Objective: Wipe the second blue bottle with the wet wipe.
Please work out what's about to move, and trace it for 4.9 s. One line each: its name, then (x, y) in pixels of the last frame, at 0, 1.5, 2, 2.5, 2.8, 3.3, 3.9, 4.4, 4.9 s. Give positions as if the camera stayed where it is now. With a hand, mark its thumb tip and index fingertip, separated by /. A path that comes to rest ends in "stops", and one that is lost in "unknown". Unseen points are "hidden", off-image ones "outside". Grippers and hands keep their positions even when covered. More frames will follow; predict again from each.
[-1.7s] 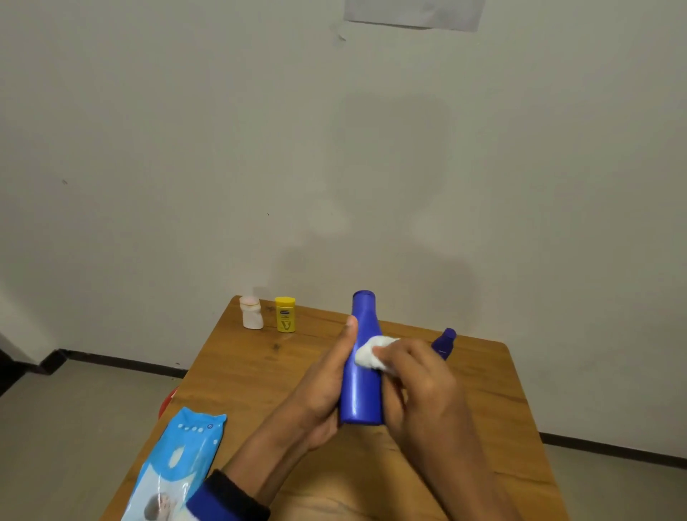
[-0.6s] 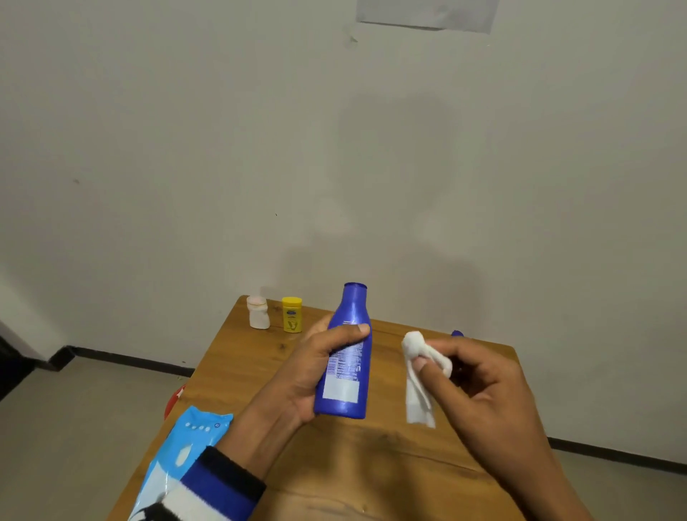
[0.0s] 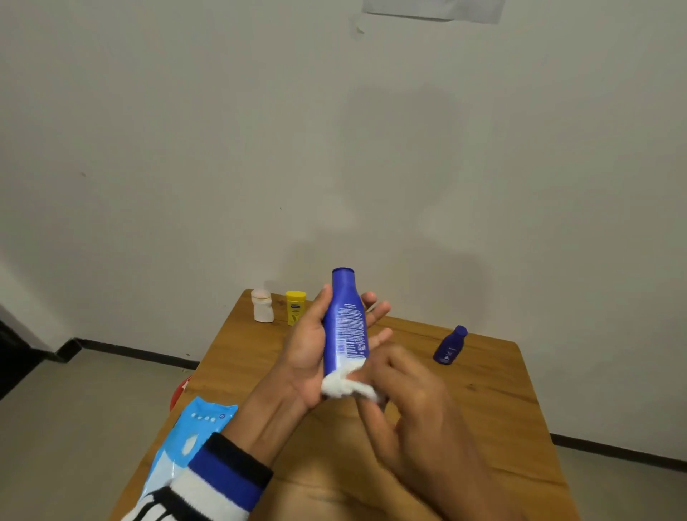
large blue lotion bottle: (346, 335) (366, 357) (358, 351) (341, 346) (383, 350) (354, 347) (413, 359) (511, 388) (520, 357)
white wet wipe: (349, 385) (378, 306) (378, 317) (364, 371) (411, 301) (366, 368) (494, 375) (547, 392) (533, 355)
left hand: (335, 285)/(373, 301) (355, 295)/(399, 308) (342, 288)/(391, 299) (334, 288)/(371, 291) (375, 296)/(386, 303) (363, 272)/(376, 293) (448, 323)/(452, 315) (548, 376)/(549, 360) (518, 349)/(526, 338)
right hand: (360, 390)/(347, 380) (386, 312)/(372, 296) (377, 313)/(373, 305) (366, 373)/(358, 363) (408, 302)/(401, 292) (375, 384)/(364, 374) (485, 368)/(475, 360) (515, 393)/(523, 377) (522, 364)/(525, 350)

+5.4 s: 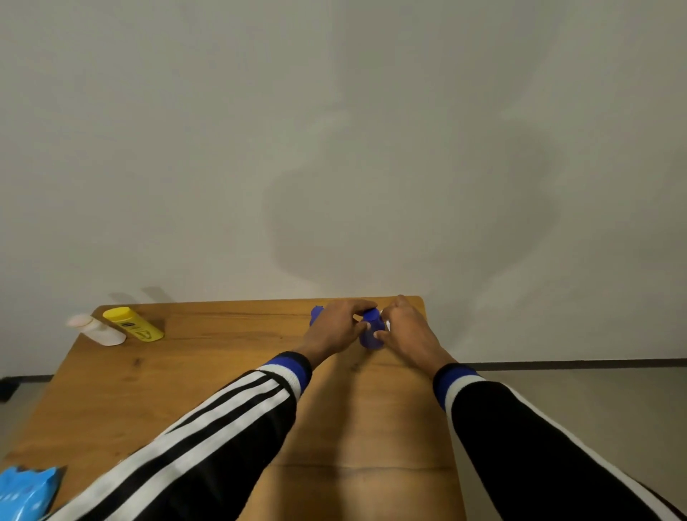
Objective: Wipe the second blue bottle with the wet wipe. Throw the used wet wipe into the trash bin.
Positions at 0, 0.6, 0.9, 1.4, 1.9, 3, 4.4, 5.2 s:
white wet wipe: (386, 323) (385, 324) (385, 325) (384, 325) (389, 325) outside outside outside
left hand: (366, 323)/(372, 302) (368, 329)/(372, 306) (355, 354)/(353, 315) (349, 378)/(344, 347) (348, 375)/(343, 339) outside outside outside
right hand: (378, 332)/(382, 322) (382, 338)/(387, 324) (380, 327)/(384, 317) (378, 330)/(380, 325) (379, 332)/(385, 312) outside outside outside

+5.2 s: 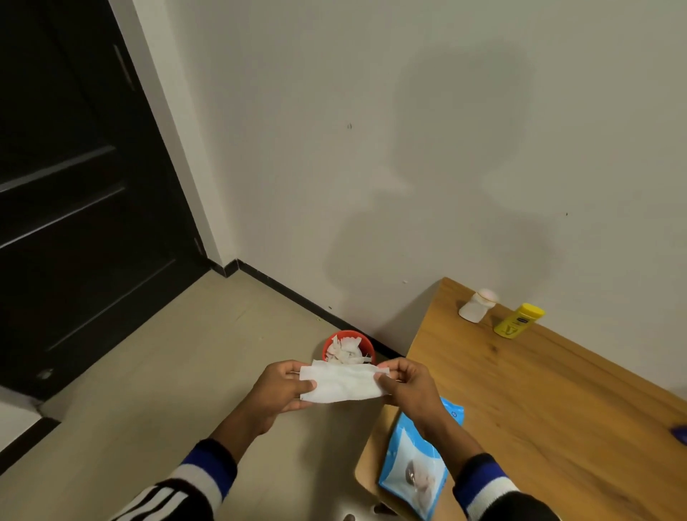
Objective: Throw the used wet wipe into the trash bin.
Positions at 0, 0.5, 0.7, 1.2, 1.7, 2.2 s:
white wet wipe: (343, 382) (345, 349) (342, 331) (336, 333) (342, 334) (345, 344)
left hand: (313, 385)/(312, 373) (311, 347)/(316, 332) (312, 324)/(316, 313) (316, 327)/(319, 318) (325, 328)/(328, 321) (329, 340)/(330, 334)
right hand: (377, 376)/(377, 373) (373, 343)/(372, 343) (368, 326)/(366, 327) (358, 338)/(356, 337) (359, 345)/(359, 343) (361, 349)/(361, 349)

